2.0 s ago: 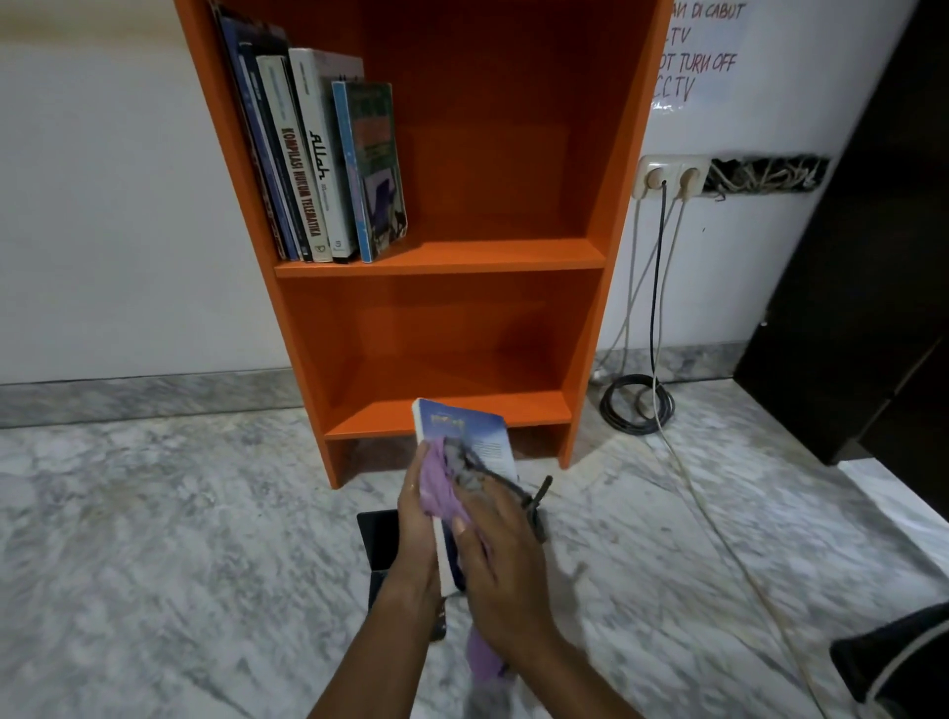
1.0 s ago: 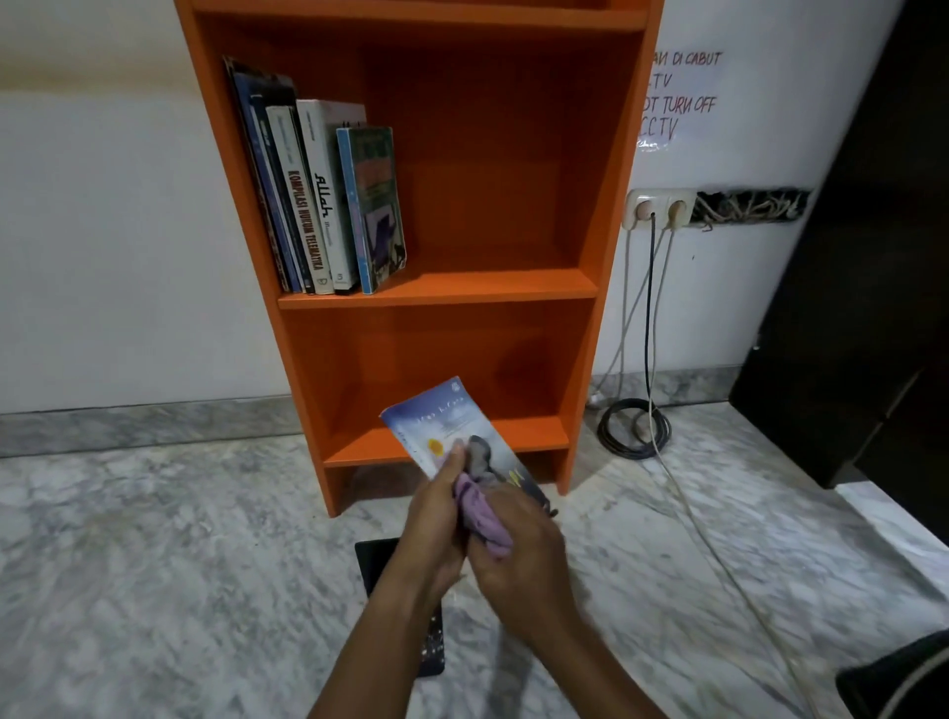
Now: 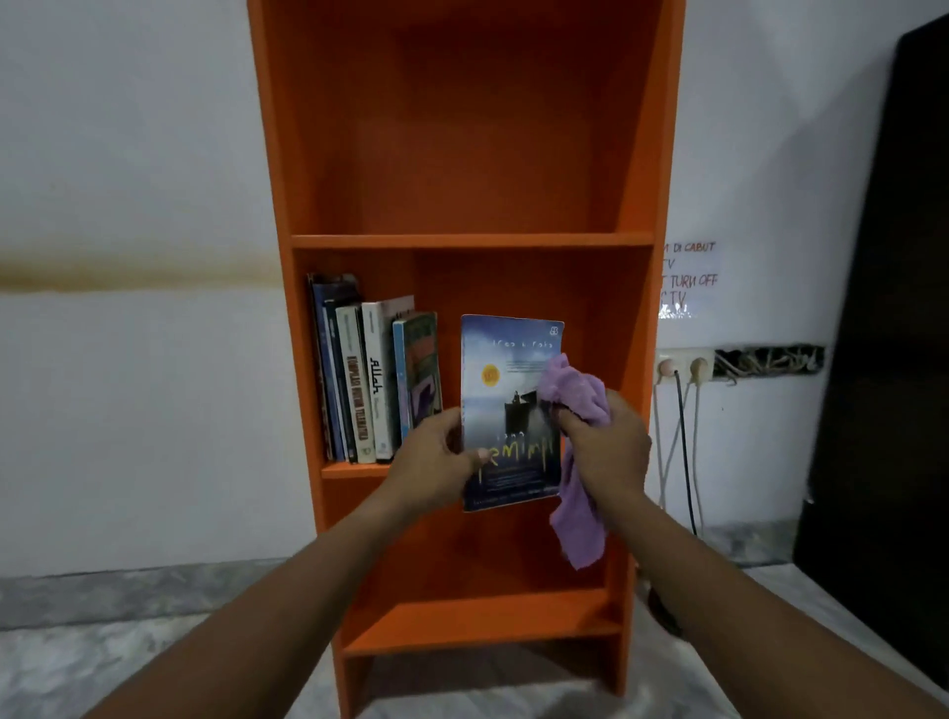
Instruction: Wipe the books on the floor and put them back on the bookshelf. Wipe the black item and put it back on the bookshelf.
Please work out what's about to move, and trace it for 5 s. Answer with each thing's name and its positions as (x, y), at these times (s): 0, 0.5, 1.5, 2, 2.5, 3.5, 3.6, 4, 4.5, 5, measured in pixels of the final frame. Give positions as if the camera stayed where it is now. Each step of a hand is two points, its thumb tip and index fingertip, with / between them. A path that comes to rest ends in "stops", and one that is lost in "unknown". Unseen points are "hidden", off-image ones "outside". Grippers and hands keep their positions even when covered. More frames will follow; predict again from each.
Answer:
blue paperback book: (512, 412) (435, 363) (412, 380) stops
purple and gray rag: (577, 452) (468, 432) (457, 435) (476, 442) outside (607, 677) (533, 679) outside outside outside
left hand: (488, 449)/(492, 422) (432, 416)/(428, 416) (424, 422)/(400, 426) (431, 548)/(415, 520) outside outside outside outside (497, 714)/outside outside
right hand: (562, 407)/(566, 396) (446, 400)/(446, 395) (439, 391)/(458, 413) (472, 421)/(491, 403) outside (594, 679)/(600, 622) outside/(527, 656) outside outside (678, 716)/(668, 682)

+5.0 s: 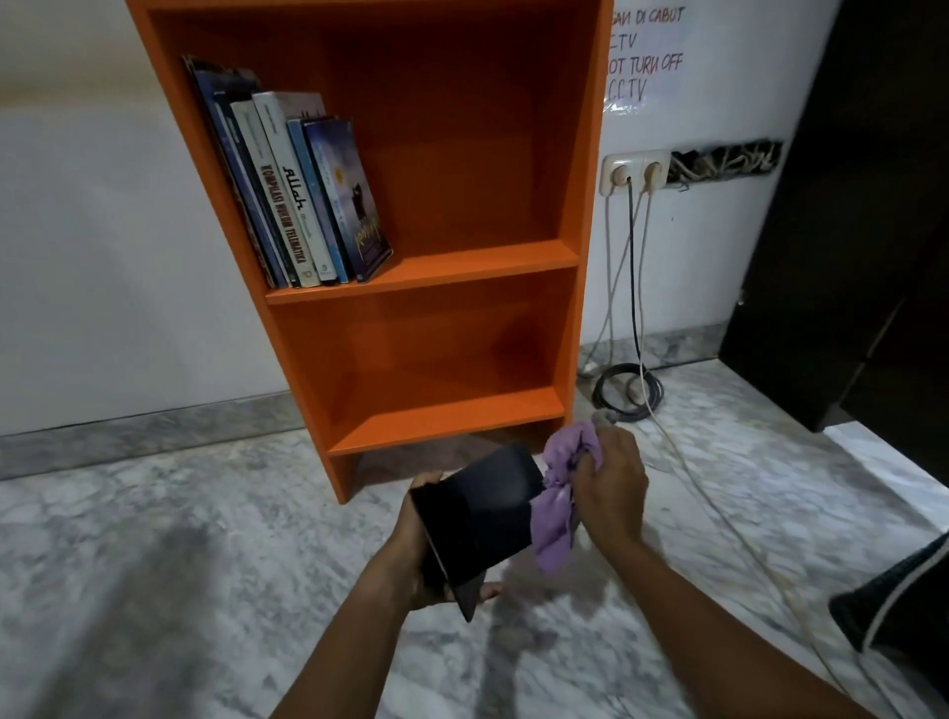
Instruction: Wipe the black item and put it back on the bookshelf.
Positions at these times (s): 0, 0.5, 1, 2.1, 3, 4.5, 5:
purple and gray rag: (559, 489) (487, 514) (433, 473) (506, 465) (454, 505) (518, 503) (513, 511)
black metal bookend: (469, 526) (478, 511) (455, 483) (441, 497) (393, 467) (442, 475) (421, 479)
left hand: (456, 476)/(494, 516) (454, 467)/(500, 499) (420, 474)/(455, 465) (428, 467)/(468, 468) (356, 416)/(430, 418) (448, 450)/(476, 446) (390, 438)/(454, 435)
right hand: (596, 453)/(591, 433) (508, 552)/(480, 514) (434, 480)/(419, 452) (512, 455)/(509, 422) (456, 505)/(434, 478) (496, 412)/(495, 437) (465, 451)/(461, 439)

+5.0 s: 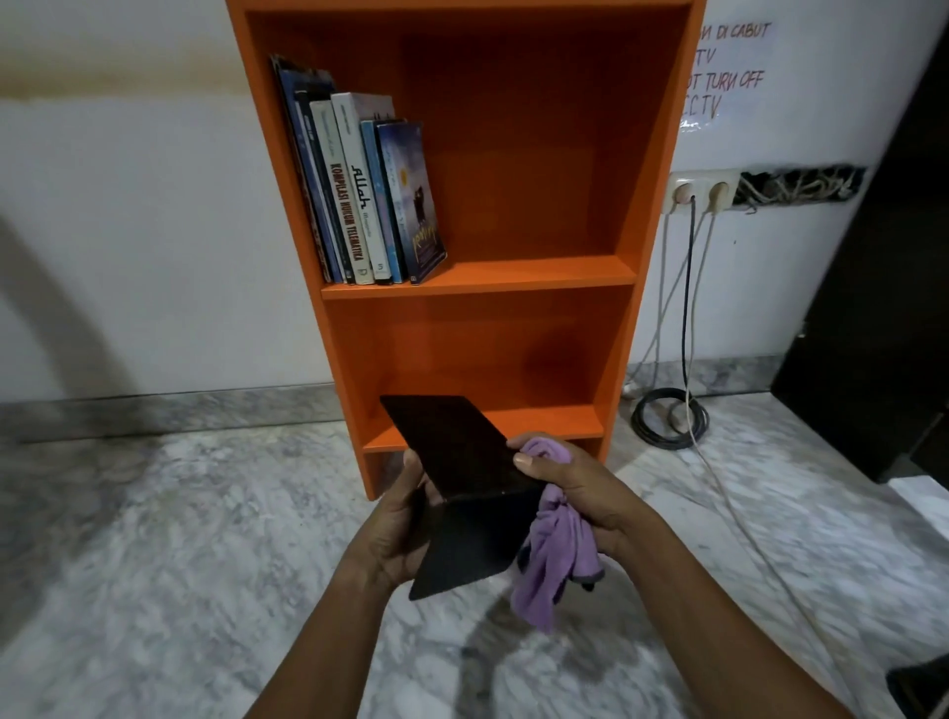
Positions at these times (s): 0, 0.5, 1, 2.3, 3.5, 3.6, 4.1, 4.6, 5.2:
blue paperback book: (412, 202) (412, 202) (412, 202) (412, 202) (404, 189) (403, 190) (396, 188) (398, 185) (409, 181)
purple and gray rag: (553, 534) (490, 510) (516, 450) (536, 346) (493, 333) (493, 334) (494, 332) (490, 331) (465, 329)
black metal bookend: (467, 492) (434, 453) (499, 496) (490, 226) (466, 232) (467, 234) (465, 232) (458, 229) (435, 235)
left hand: (439, 446)/(497, 448) (457, 438)/(466, 426) (520, 517)/(531, 463) (403, 228)/(316, 204) (409, 223)/(319, 225) (408, 222)/(322, 227) (402, 213)/(319, 220) (408, 204)/(327, 216) (419, 203)/(341, 217)
right hand: (508, 465)/(504, 453) (478, 444)/(471, 420) (505, 380)/(498, 349) (503, 244)/(514, 192) (477, 255)/(486, 204) (476, 256)/(487, 203) (475, 254)/(483, 201) (467, 248)/(473, 196) (440, 260)/(440, 208)

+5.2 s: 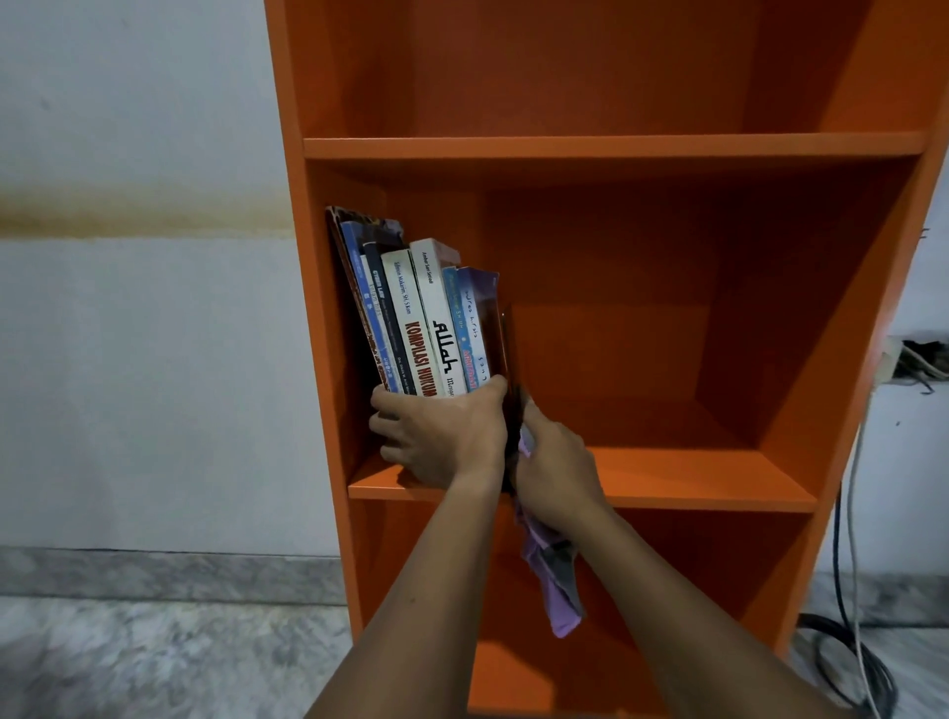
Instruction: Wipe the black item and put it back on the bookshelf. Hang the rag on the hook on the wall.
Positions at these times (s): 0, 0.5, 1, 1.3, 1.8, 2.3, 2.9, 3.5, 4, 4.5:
blue paperback book: (486, 353) (452, 371) (442, 343) (442, 343) (442, 343) (442, 343) (442, 343) hidden hidden hidden
purple and gray rag: (550, 563) (500, 529) (493, 526) (492, 526) (428, 566) (250, 529) (39, 45) outside outside outside
black metal bookend: (512, 415) (469, 412) (468, 409) (468, 410) hidden hidden hidden hidden hidden hidden
row of upright books: (415, 338) (393, 349) (393, 352) (387, 337) (387, 337) (387, 337) (387, 337) hidden hidden hidden
left hand: (496, 377)/(390, 389) (454, 396)/(353, 380) (425, 408)/(356, 394) (419, 436)/(372, 421) (381, 462)/(412, 499) (197, 444)/(215, 432) outside outside outside outside
right hand: (517, 450)/(521, 379) (462, 467)/(471, 453) (443, 444)/(467, 456) (440, 445)/(460, 449) (407, 480)/(434, 407) (267, 506)/(275, 439) (74, 24)/(72, 44) outside outside outside

